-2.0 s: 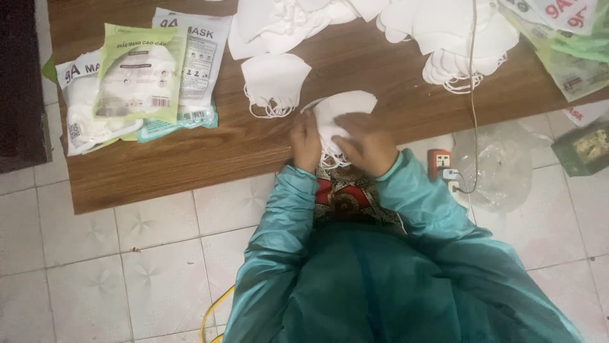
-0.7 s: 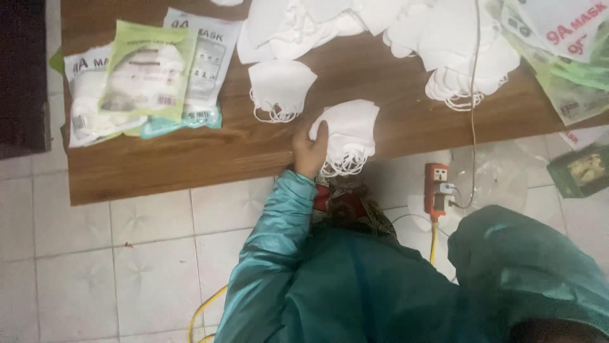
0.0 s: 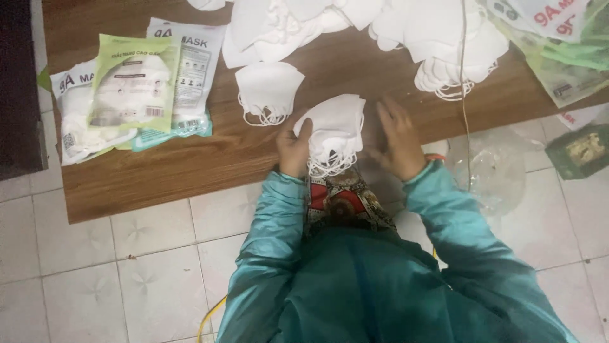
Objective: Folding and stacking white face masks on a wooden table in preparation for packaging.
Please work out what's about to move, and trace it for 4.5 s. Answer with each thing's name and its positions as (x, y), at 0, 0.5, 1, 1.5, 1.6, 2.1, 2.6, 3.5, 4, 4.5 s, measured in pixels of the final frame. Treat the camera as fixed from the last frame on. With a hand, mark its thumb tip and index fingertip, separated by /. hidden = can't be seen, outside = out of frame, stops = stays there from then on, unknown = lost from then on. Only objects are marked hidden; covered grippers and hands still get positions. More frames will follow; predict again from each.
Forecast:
stack of white face masks: (334, 131) (342, 120) (343, 120) (341, 118) (341, 124) (332, 157) (326, 126) stops
left hand: (308, 118)/(305, 108) (311, 119)/(323, 110) (350, 138)/(326, 116) (343, 133)/(327, 116) (343, 135)/(326, 117) (344, 162)/(331, 127) (318, 115)/(322, 113) stops
right hand: (365, 145)/(372, 104) (347, 131)/(350, 116) (339, 138)/(348, 112) (342, 134)/(355, 103) (348, 132)/(358, 102) (331, 154)/(329, 129) (353, 120)/(347, 109) (353, 123)/(345, 117) (350, 125)/(351, 107) (352, 122)/(350, 105)

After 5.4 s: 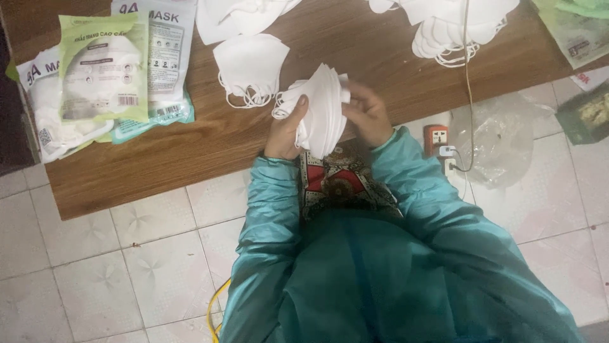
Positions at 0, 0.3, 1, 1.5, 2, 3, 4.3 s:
right hand: (343, 104)/(342, 80) (342, 110)/(337, 88) (345, 103)/(335, 93) (346, 104)/(340, 89) (342, 111)/(341, 87) (345, 110)/(340, 88) (343, 113)/(333, 98)

